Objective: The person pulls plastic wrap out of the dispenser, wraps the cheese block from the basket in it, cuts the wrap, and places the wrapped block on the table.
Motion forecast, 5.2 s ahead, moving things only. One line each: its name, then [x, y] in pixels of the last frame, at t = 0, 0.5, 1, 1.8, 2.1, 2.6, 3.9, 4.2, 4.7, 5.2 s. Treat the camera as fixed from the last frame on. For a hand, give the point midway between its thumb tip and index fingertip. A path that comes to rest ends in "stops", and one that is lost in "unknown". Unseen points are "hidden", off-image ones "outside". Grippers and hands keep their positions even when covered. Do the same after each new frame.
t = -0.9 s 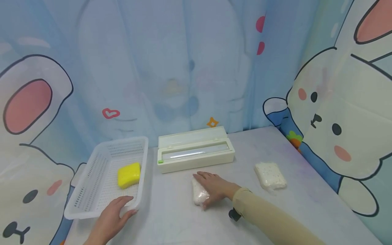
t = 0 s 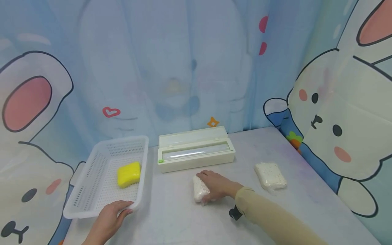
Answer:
plastic-wrapped pale pink block: [205, 188] [230, 158] [281, 156] [295, 173] [294, 173] hidden [298, 173] stops
left hand: [147, 205] [147, 206] [147, 206] [147, 206] [147, 206] [147, 205] [184, 162] [181, 156] stops
right hand: [210, 185] [234, 157] [284, 155] [301, 172] [298, 174] unknown

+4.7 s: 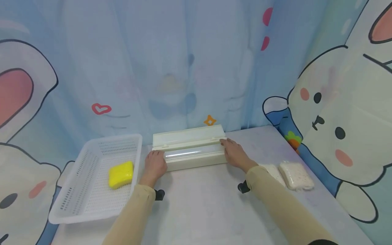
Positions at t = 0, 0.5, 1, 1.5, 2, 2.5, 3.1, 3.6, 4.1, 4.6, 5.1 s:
left hand: [175, 154] [176, 153] [174, 153] [173, 153] [172, 151] [173, 152] [172, 152] [169, 152] [168, 148] [167, 146] [166, 144]
right hand: [233, 144] [227, 143] [226, 144] [224, 144] [226, 141] [226, 144] [228, 145] [228, 141] [230, 139] [231, 137] [232, 134]

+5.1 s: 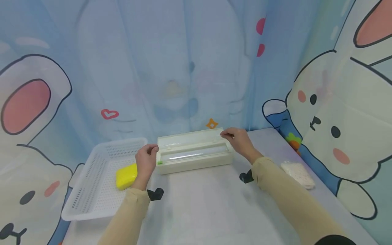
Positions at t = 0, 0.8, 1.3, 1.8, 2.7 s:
left hand: [169, 145] [165, 142] [161, 138] [157, 134] [149, 135]
right hand: [232, 135] [234, 129] [237, 127] [240, 122] [245, 121]

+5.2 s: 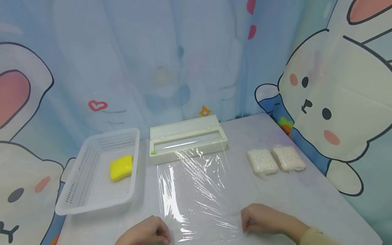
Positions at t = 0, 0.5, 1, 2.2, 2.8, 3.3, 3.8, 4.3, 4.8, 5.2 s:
right hand: [255, 230] [255, 231] [252, 230] [247, 224] [247, 223] [247, 223] [247, 224] [244, 234] [244, 234] [242, 240]

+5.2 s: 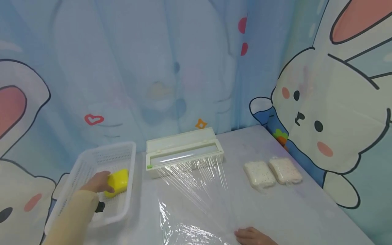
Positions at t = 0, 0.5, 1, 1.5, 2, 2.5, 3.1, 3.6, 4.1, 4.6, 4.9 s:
yellow cheese block: [116, 183] [117, 182] [115, 182] [105, 164] [141, 164] [180, 191] [197, 211] stops
left hand: [126, 181] [128, 185] [124, 181] [117, 165] [150, 164] [187, 190] [202, 210] [203, 211] [204, 210] [189, 213] [176, 234]
right hand: outside outside outside outside outside [247, 238] [246, 238] [245, 235] stops

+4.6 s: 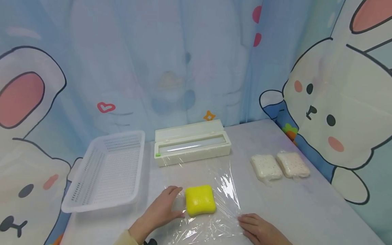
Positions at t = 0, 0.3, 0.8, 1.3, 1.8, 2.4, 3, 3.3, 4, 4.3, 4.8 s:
clear plastic wrap sheet: [200, 197] [200, 197] [200, 197] [199, 197] [199, 196] [198, 192] [197, 189] stops
left hand: [195, 200] [183, 219] [182, 232] [181, 236] [183, 233] [179, 218] [181, 200] [182, 200] [185, 206] [183, 207] [192, 197]
right hand: [248, 225] [247, 224] [248, 224] [247, 233] [247, 231] [248, 217] [244, 196] [242, 196] [242, 198] [242, 198] [230, 196]

